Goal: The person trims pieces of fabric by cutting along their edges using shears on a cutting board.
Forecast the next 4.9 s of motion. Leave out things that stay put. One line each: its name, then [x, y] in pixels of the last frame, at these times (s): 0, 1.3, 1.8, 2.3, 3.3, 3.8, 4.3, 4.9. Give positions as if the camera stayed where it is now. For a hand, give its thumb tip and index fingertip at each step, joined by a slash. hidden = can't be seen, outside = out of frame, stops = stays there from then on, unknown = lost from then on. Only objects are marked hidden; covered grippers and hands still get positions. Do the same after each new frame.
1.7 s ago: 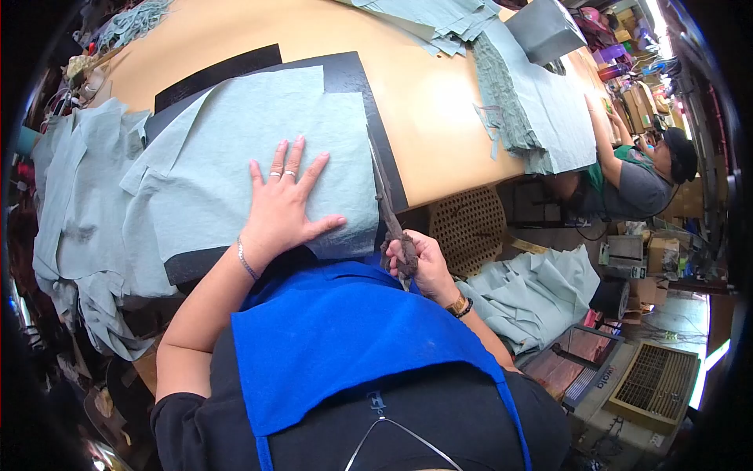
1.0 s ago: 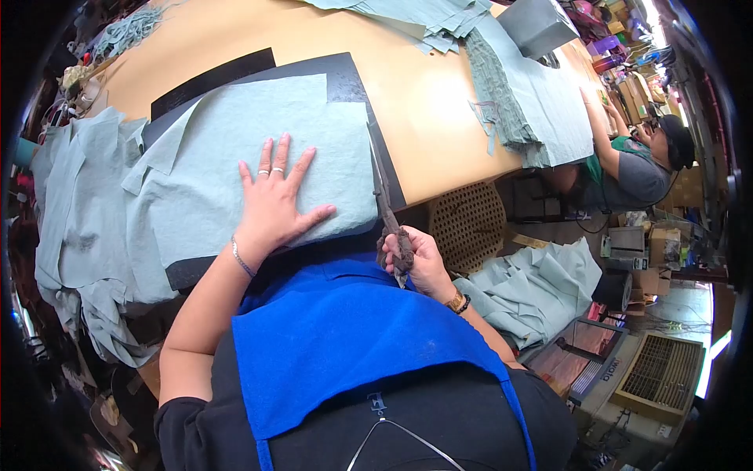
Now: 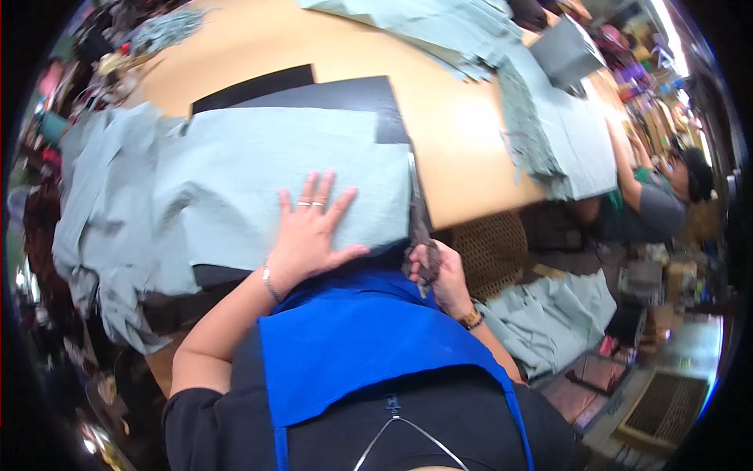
large metal shears with wrapped handles: [419, 224] [490, 139] [496, 141] [496, 141] [496, 141] [482, 128] [484, 131] [466, 209]
pale green fabric piece with notched corner: [288, 183] [123, 177] stops
pale green fabric piece with two straps: [551, 318] [551, 318] [558, 323] [634, 276] [334, 142] [295, 193] [272, 112] [283, 138]
left hand: [363, 252]/[352, 190] [347, 248]/[344, 201] [356, 264]/[372, 224] [363, 262]/[376, 221] [305, 148]/[308, 99] [279, 236]/[243, 173] [279, 114]/[252, 79] [319, 200]/[324, 157]
right hand: [417, 252]/[413, 254] [515, 160]/[522, 153] [571, 307]/[579, 299] [641, 223]/[635, 215] [374, 250]/[378, 225] [488, 156]/[498, 147] [495, 159]/[498, 149] [470, 236]/[465, 242]

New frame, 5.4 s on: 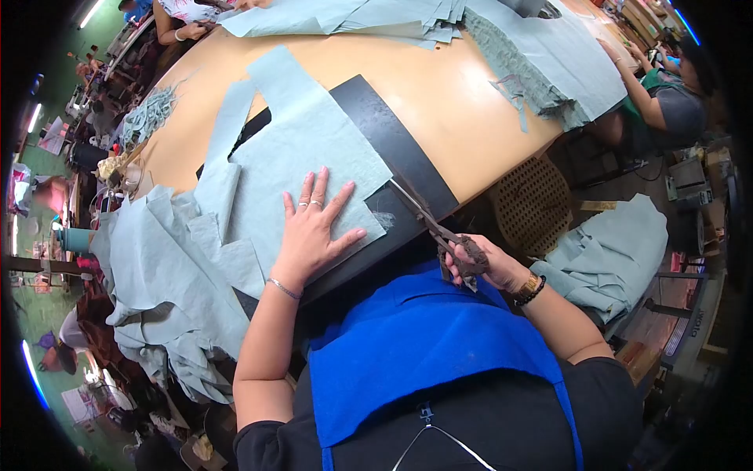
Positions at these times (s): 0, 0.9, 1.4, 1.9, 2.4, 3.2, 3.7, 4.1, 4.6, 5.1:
large metal shears with wrapped handles: [433, 226] [433, 229] [435, 228] [432, 223] [429, 218] [431, 215] [429, 213] [427, 208] [427, 206] [431, 212]
pale green fabric piece with two straps: [294, 183] hidden hidden [306, 189] [305, 196] hidden hidden [312, 222] [332, 239] hidden
right hand: [454, 247]/[453, 261] [446, 263]/[450, 267] [444, 259]/[449, 264] [444, 252]/[445, 259] [442, 246]/[440, 250] [445, 248]/[446, 251] [443, 238]/[443, 246] [441, 231]/[440, 240] [442, 226]/[441, 241] [442, 233]/[442, 244]

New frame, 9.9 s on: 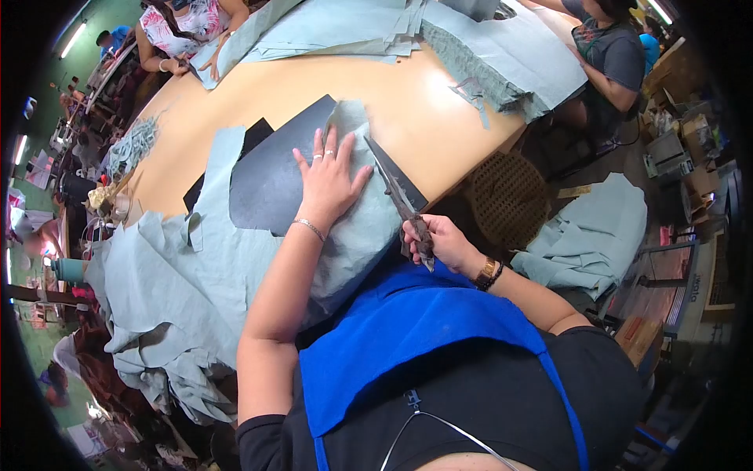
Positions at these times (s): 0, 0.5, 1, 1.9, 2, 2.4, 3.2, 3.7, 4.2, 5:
large metal shears with wrapped handles: [404, 205] [407, 208] [383, 218] [370, 206] [373, 206] [358, 192] [354, 186] [350, 179] [342, 171] [350, 164]
pale green fabric piece with two straps: [335, 253] [337, 255] [321, 259] [318, 269] [319, 270] [318, 270] hidden hidden hidden [321, 262]
left hand: [367, 169]/[349, 141] [362, 180]/[343, 149] [341, 201]/[306, 165] [338, 203]/[302, 163] stops
right hand: [407, 225]/[405, 238] [413, 223]/[413, 240] [396, 242]/[398, 250] [384, 229]/[388, 238] [386, 228]/[392, 238] [372, 212]/[378, 224] [366, 202]/[375, 214] [364, 198]/[370, 211] [355, 186]/[363, 199] [359, 175]/[369, 190]

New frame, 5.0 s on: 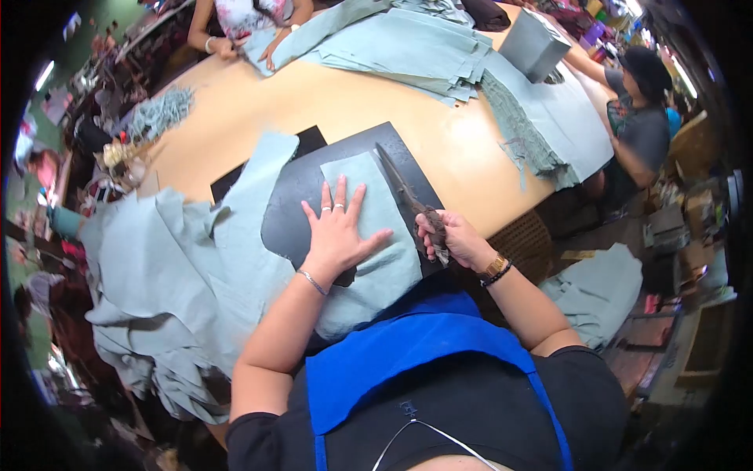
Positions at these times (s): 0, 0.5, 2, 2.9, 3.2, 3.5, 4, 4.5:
large metal shears with wrapped handles: [412, 203] [474, 238] [473, 260] [466, 247] [462, 240] [472, 220] [414, 175] [456, 162]
pale green fabric piece with two straps: [359, 288] [373, 282] [346, 307] [343, 307] [342, 307] [346, 296] [359, 267] [360, 230]
left hand: [385, 233]/[359, 186] [418, 219]/[391, 178] [391, 284]/[407, 247] unknown
right hand: [420, 215]/[423, 231] [479, 261]/[477, 274] [490, 284]/[491, 291] [479, 271]/[482, 277] [476, 260]/[479, 266] [485, 241]/[483, 252] [416, 206]/[408, 211] [447, 196]/[437, 196]

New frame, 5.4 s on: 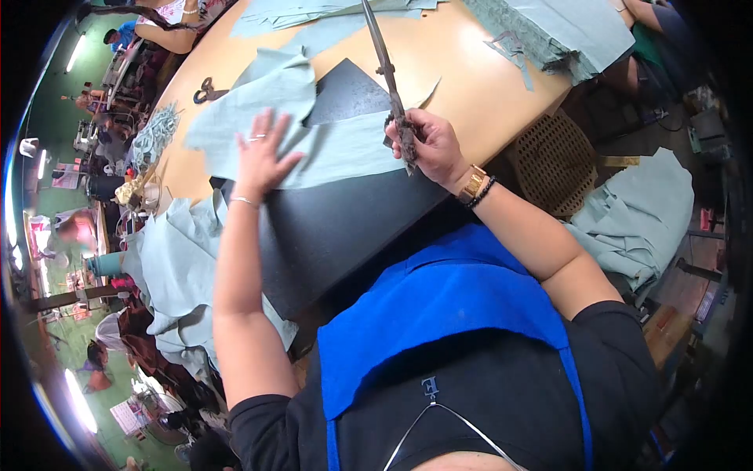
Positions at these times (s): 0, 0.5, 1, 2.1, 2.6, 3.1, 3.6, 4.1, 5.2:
large metal shears with wrapped handles: [393, 94] [453, 166] [472, 221] [456, 214] [447, 212] [439, 213] [441, 211] [440, 207] [422, 204]
pale green fabric piece with two straps: [265, 124] [273, 148] [271, 152] hidden [280, 160] [279, 163] [278, 165] hidden [285, 160]
left hand: [303, 156]/[286, 115] [391, 231]/[390, 192] [378, 233]/[388, 216] unknown
right hand: [393, 131]/[388, 132] [476, 206]/[477, 211] [503, 248]/[509, 255] [487, 243]/[496, 246] [478, 240]/[486, 243] [471, 239]/[477, 243] [472, 235]/[479, 240] [468, 225]/[475, 232] [449, 222]/[459, 227]

